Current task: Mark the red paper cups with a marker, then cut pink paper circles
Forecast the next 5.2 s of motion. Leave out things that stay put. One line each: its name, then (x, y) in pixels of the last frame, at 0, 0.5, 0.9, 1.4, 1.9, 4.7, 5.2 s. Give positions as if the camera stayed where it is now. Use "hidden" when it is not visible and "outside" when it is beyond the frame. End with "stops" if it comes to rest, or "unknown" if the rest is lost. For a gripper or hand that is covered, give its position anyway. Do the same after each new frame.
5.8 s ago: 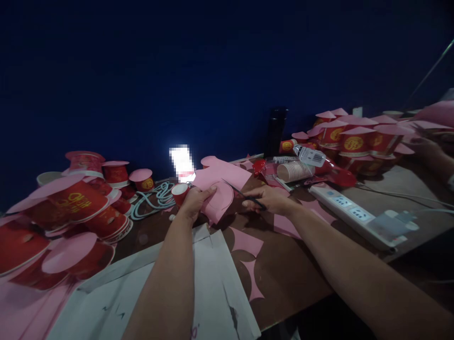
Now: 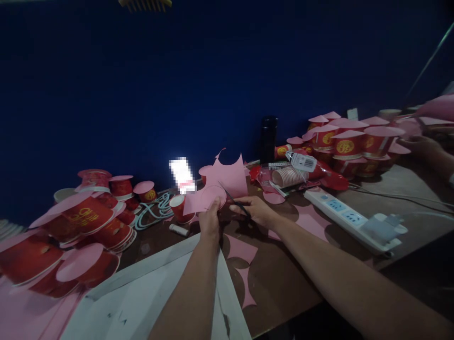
pink paper sheet: (217, 187) (216, 187) (216, 188) (215, 188) (213, 189) (211, 193) (210, 193)

